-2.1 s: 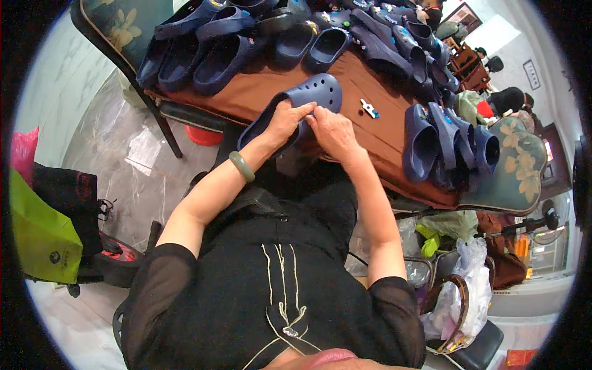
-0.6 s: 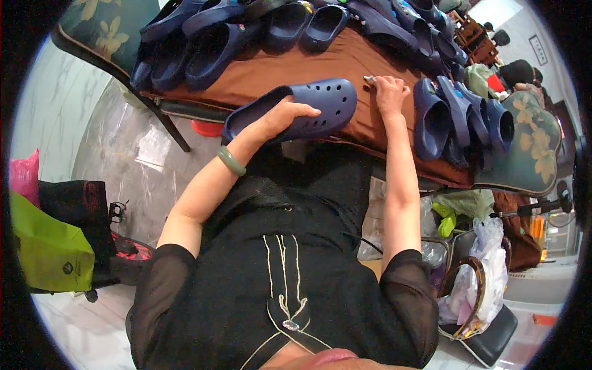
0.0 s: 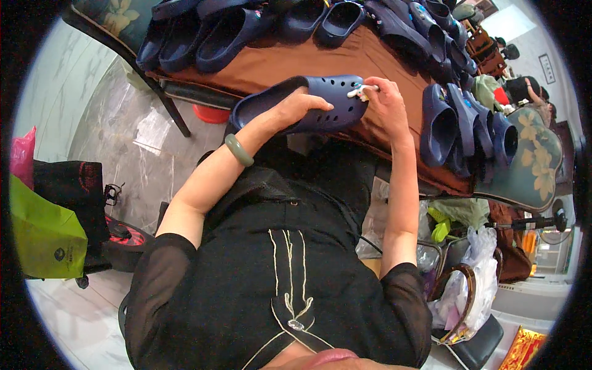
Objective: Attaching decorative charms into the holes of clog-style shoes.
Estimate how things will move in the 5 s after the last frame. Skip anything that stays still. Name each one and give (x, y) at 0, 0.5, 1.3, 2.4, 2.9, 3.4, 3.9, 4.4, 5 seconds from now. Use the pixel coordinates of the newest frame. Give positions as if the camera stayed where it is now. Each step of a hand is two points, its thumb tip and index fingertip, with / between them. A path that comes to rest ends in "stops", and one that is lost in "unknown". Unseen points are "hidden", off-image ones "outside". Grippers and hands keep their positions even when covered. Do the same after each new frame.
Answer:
blue flower charm: (393, 93) (393, 93) (393, 93) (393, 93) (393, 93) (393, 93) (393, 93) (394, 94) (366, 84)
left hand: (330, 107)/(338, 97) (330, 106)/(338, 97) (327, 109)/(335, 98) (328, 90)/(349, 93) (333, 105)/(349, 101) (316, 88)/(333, 90) (323, 68)/(329, 80) (319, 69)/(336, 83) (315, 98)/(329, 86)
right hand: (367, 90)/(368, 83) (361, 103)/(357, 93) (358, 93)/(360, 71) (359, 96)/(367, 76) (355, 104)/(352, 76) (355, 93)/(356, 75) (405, 92)/(406, 88) (394, 94)/(394, 89) (366, 72)/(364, 66)

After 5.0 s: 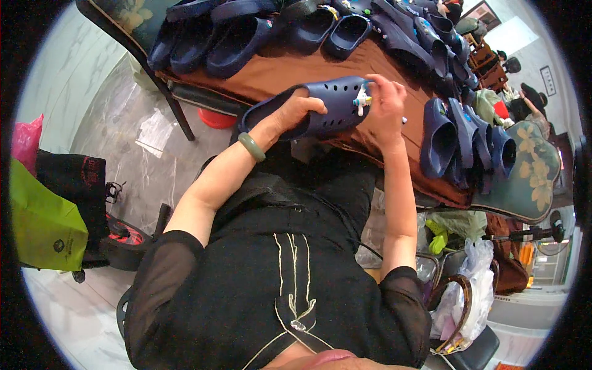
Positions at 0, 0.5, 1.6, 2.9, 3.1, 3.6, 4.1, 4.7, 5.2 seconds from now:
navy blue clog: (307, 109) (304, 111) (302, 111) (317, 106) (321, 101) (322, 102) (321, 103) (307, 83) (307, 92)
white bunny charm: (362, 100) hidden hidden (373, 131) (371, 132) (372, 130) (372, 127) (353, 73) (355, 75)
blue flower charm: (372, 98) (332, 86) (334, 85) (351, 105) (352, 104) (354, 102) (355, 99) (337, 64) (339, 69)
small dark red charm: (381, 101) (381, 101) (381, 101) (381, 101) (381, 101) (381, 101) (381, 101) (381, 101) (370, 109)
left hand: (322, 109)/(336, 98) (324, 108)/(336, 101) (328, 105)/(331, 104) (335, 132)/(351, 113) (356, 104)/(357, 105) (352, 108)/(353, 105) (350, 104)/(354, 98) (333, 65)/(337, 70) (327, 73)/(324, 93)
right hand: (372, 86)/(370, 80) (341, 84)/(342, 81) (344, 92)/(340, 84) (358, 119)/(350, 94) (357, 110)/(356, 88) (359, 107)/(355, 89) (357, 100)/(352, 82) (387, 101)/(388, 96) (370, 109)/(371, 105)

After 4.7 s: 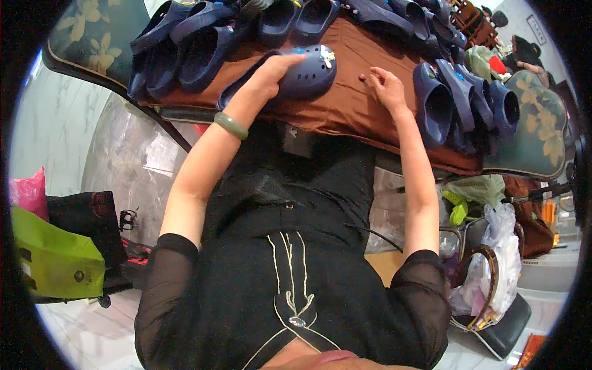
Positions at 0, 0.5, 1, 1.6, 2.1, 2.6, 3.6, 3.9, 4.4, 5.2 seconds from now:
navy blue clog: (282, 77) (282, 86) (282, 81) (280, 83) (280, 83) (283, 82) (281, 82) (282, 81) (281, 82) (287, 55)
white bunny charm: (327, 55) (327, 57) (326, 53) (323, 53) (322, 53) (327, 54) (325, 54) (326, 53) (322, 54) (297, 14)
blue flower charm: (299, 51) (298, 54) (299, 51) (295, 51) (295, 51) (299, 51) (298, 51) (299, 50) (296, 51) (270, 31)
small dark red charm: (362, 77) (354, 88) (309, 76) (303, 78) hidden hidden hidden hidden hidden (296, 50)
small white heart charm: (392, 92) (392, 92) (392, 92) (392, 92) (392, 92) (394, 92) (316, 76) (314, 76) (313, 76) (309, 39)
left hand: (303, 53)/(309, 56) (297, 62)/(301, 82) (294, 54)/(305, 72) (296, 65)/(298, 82) (307, 75)/(301, 83) (309, 78)/(300, 80) (308, 76)/(306, 80) (309, 76)/(306, 79) (304, 76)/(296, 76) (288, 45)/(299, 48)
right hand: (372, 76)/(373, 71) (355, 88)/(356, 84) (308, 81)/(312, 73) (308, 98)/(307, 78) (309, 100)/(306, 79) (391, 92)/(398, 86) (323, 85)/(320, 75) (321, 88)/(316, 77) (317, 94)/(314, 75) (292, 107)/(313, 77)

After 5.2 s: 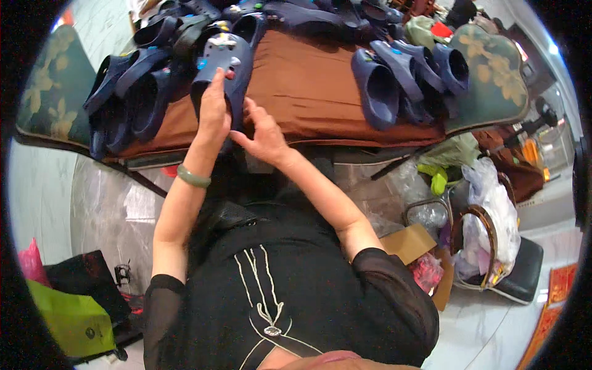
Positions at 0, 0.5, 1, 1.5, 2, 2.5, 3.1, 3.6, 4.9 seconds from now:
navy blue clog: (222, 81) (362, 52) (420, 63) (402, 56) (426, 54) (423, 54) (385, 40) (417, 55) (416, 59)
blue flower charm: (202, 64) (338, 11) hidden hidden hidden hidden hidden hidden hidden
left hand: (220, 72)/(232, 72) (275, 146)/(289, 152) (263, 179)/(263, 175) (262, 180)/(261, 175) unknown
right hand: (237, 129)/(250, 96) (381, 70)/(379, 64) (445, 62)/(441, 63) (406, 74)/(414, 71) (423, 76)/(430, 75) (424, 84)/(428, 78) (400, 85)/(409, 79) (421, 83)/(433, 79) (323, 105)/(323, 98)

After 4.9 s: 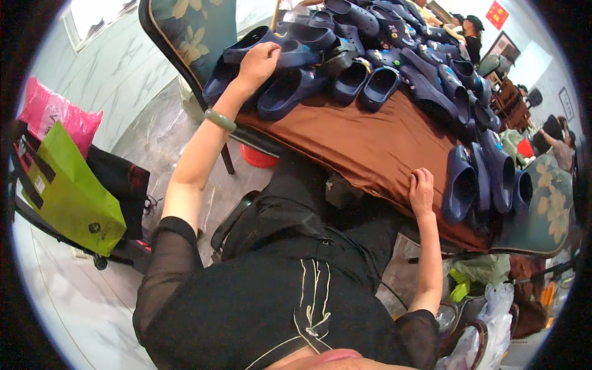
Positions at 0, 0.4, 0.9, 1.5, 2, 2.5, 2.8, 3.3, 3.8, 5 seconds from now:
black clog: (340, 57) (344, 54) (385, 82) (357, 135) (358, 143) (352, 146) (350, 148) (352, 149) (347, 148) (344, 146)
white bunny charm with colored details: hidden hidden (405, 56) (395, 133) (391, 140) (382, 139) (379, 133) (401, 136) hidden (402, 150)
round red and white charm: hidden hidden hidden (392, 140) (387, 150) (382, 148) (382, 146) (383, 151) (381, 149) hidden
blue flower charm with pink center: hidden hidden (398, 63) (372, 136) (363, 149) (360, 148) (364, 147) (363, 158) (363, 156) (363, 148)
pale pink charm: hidden hidden hidden (368, 118) (361, 123) (353, 126) stops
left hand: (280, 50)/(280, 48) (345, 63)/(333, 56) (347, 113)/(353, 102) (328, 117)/(330, 114) (358, 128)/(357, 115) (341, 122)/(352, 133) (368, 140)/(373, 141) (368, 154)/(374, 148) (366, 153)/(373, 141) (363, 144)/(367, 142)
right hand: (413, 176)/(416, 171) (412, 174)/(414, 170) (413, 174)/(415, 170) (393, 147)/(396, 136) (386, 151)/(387, 129) (382, 144)/(378, 130) (383, 137)/(380, 131) (402, 134)/(406, 137) (377, 156)/(377, 139) (379, 138)/(375, 136)

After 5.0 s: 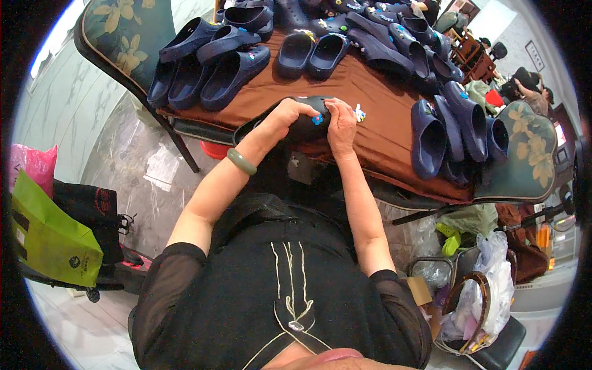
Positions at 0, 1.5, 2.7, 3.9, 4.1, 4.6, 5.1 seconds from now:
round red and white charm: hidden (371, 108) (371, 124) stops
blue flower charm with pink center: (317, 118) (320, 118) hidden (361, 131) stops
pale pink charm: (302, 97) (300, 98) (299, 97) hidden hidden (294, 87) (298, 78)
left hand: (315, 114)/(318, 111) (314, 95)/(319, 103) (310, 112)/(312, 104) (306, 119)/(305, 111) (305, 115)/(305, 108) (305, 113)/(305, 105) (306, 117)/(308, 110)
right hand: (331, 104)/(328, 103) (377, 104)/(370, 104) (320, 109)/(325, 113) (291, 90)/(296, 93) (292, 88)/(296, 92) (292, 89)/(295, 91) (301, 73)/(299, 82)

